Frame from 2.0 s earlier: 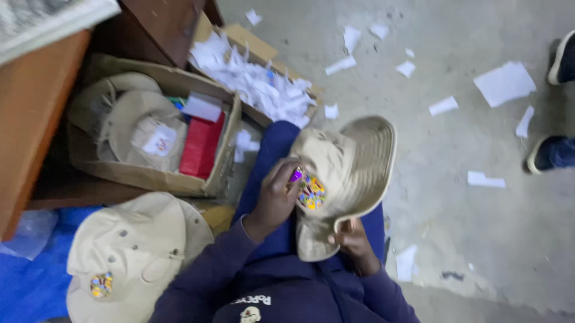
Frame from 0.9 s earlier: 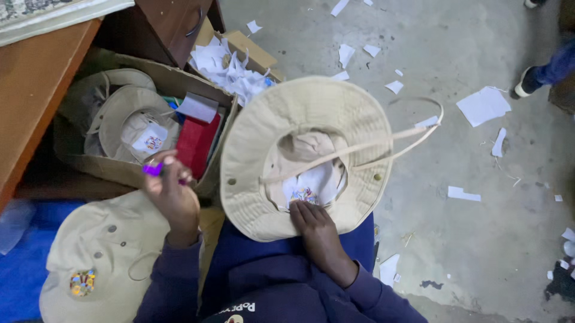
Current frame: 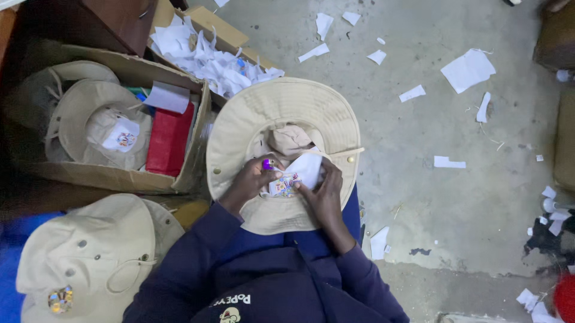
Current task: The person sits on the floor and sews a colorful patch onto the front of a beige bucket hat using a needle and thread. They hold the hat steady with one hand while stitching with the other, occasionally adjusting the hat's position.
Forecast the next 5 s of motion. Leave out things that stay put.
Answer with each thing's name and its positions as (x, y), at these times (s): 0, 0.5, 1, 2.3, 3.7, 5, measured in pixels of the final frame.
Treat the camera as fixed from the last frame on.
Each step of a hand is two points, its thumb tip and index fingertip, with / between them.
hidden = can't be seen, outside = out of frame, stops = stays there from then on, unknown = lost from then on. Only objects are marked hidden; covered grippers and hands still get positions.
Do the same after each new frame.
beige bucket hat with colorful patch: (283, 154) (290, 155) (299, 159) (306, 150) (299, 156) (234, 198)
purple lighter: (268, 165) (272, 165) (278, 167) (274, 141) (261, 150) (177, 166)
white backing paper: (300, 172) (300, 171) (292, 177) (299, 162) (284, 165) (301, 233)
left hand: (285, 182)/(285, 177) (289, 176)/(293, 164) (290, 171)/(291, 164) (289, 145)/(286, 151) (278, 149)/(277, 157) (223, 175)/(218, 160)
right hand: (296, 190)/(324, 167) (319, 165)/(325, 144) (295, 174)/(295, 167) (317, 150)/(312, 152) (289, 163)/(286, 166) (267, 212)/(266, 207)

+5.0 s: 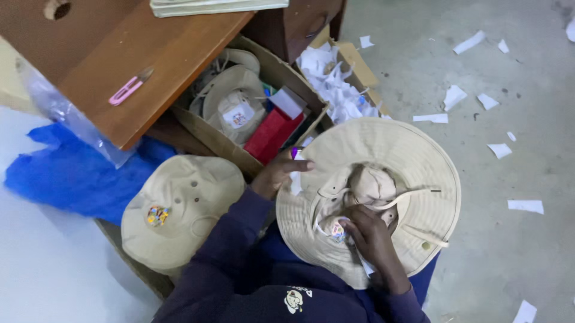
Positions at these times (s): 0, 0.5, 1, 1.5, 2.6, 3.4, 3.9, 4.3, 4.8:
beige bucket hat with colorful patch: (368, 199) (283, 175) (172, 204) (142, 246) hidden (151, 216) stops
purple lighter: (295, 153) (220, 272) (169, 231) hidden (271, 76) (211, 9) outside outside outside
white backing paper: (366, 262) (303, 187) (279, 217) (301, 176) (303, 130) hidden hidden hidden hidden
left hand: (329, 177)/(327, 163) (253, 212)/(261, 196) (165, 237)/(178, 229) (204, 210)/(211, 195) (299, 97)/(286, 104) (252, 94)/(245, 83) (202, 61)/(194, 50) (196, 110)/(195, 104) (194, 85)/(196, 81)
right hand: (341, 227)/(341, 222) (260, 202)/(253, 201) (232, 254)/(221, 247) (291, 162)/(279, 154) (312, 131)/(313, 130) (354, 136)/(354, 137) (364, 135)/(367, 138) (363, 126)/(361, 130) (357, 134)/(355, 137)

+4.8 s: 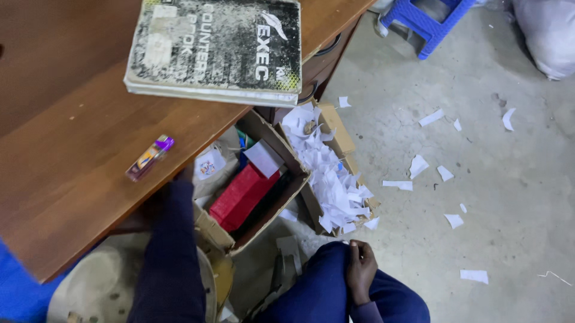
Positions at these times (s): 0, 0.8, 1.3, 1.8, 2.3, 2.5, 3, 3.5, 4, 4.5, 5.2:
stack of beige bucket hats: (211, 166) (239, 173) outside outside outside outside outside outside outside outside outside
left hand: (172, 158)/(176, 151) (246, 214)/(246, 216) outside outside outside outside outside outside outside outside outside
right hand: (355, 248)/(351, 248) (357, 255)/(354, 254) outside outside outside outside outside outside outside outside outside

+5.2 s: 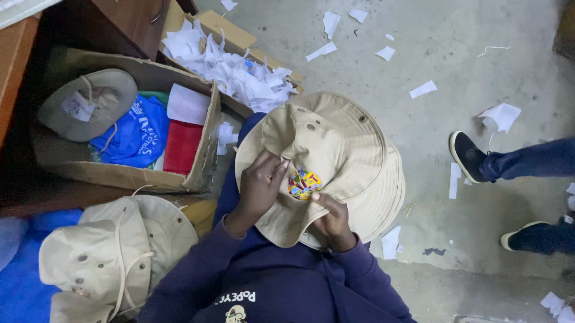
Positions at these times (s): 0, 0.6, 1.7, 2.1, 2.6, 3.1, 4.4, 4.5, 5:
pink thread snips: (273, 166) (285, 177) (289, 179) (282, 181) (280, 180) (277, 179) (282, 181) stops
left hand: (290, 170)/(283, 174) (281, 194)/(286, 174) (285, 190)/(294, 175) (283, 190)/(292, 178) (284, 190)/(292, 176) (282, 191)/(291, 179) (287, 195)/(295, 181) stops
right hand: (322, 203)/(318, 201) (338, 193)/(325, 189) (330, 188)/(312, 177) (330, 188)/(313, 178) (327, 188)/(311, 176) (328, 190)/(313, 176) (330, 197)/(324, 194) (327, 195)/(319, 187) (332, 196)/(323, 183)

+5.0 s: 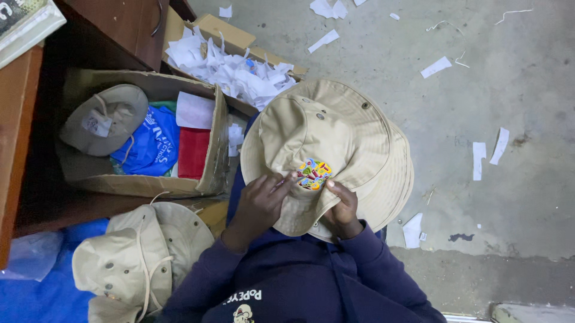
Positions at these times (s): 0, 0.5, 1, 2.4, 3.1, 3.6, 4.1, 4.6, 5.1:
right hand: (341, 191)/(331, 178) (342, 193)/(333, 178) (334, 193)/(323, 179) (341, 198)/(332, 187) (341, 197)/(332, 188) (337, 196)/(329, 185) (334, 196)/(326, 181) (320, 195)/(313, 184) (322, 193)/(317, 195)

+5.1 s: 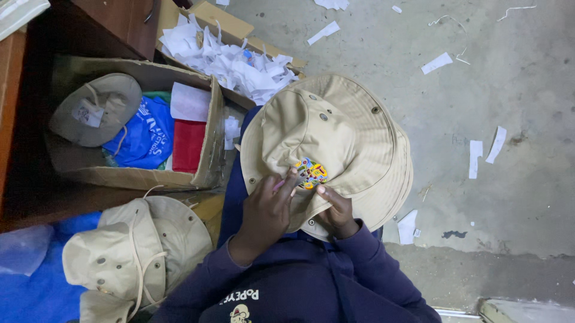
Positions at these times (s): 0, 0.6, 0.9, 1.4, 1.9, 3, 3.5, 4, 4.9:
pink thread snips: (286, 182) (295, 175) (295, 176) (296, 173) (293, 178) (296, 171) (292, 173) (292, 171) (296, 179)
left hand: (294, 197)/(299, 177) (290, 191)/(303, 178) (290, 190)/(302, 177) (290, 189)/(301, 173) (292, 191)/(296, 174) (285, 186)/(296, 177) (286, 187)/(294, 175) (285, 184)/(296, 174) (294, 194)/(298, 177)
right hand: (320, 192)/(315, 195) (321, 191)/(311, 179) (320, 192)/(312, 178) (326, 197)/(321, 193) (328, 198)/(334, 210) (336, 202)/(326, 199) (337, 201)/(331, 202) (336, 200)/(334, 207) (329, 195)/(320, 198)

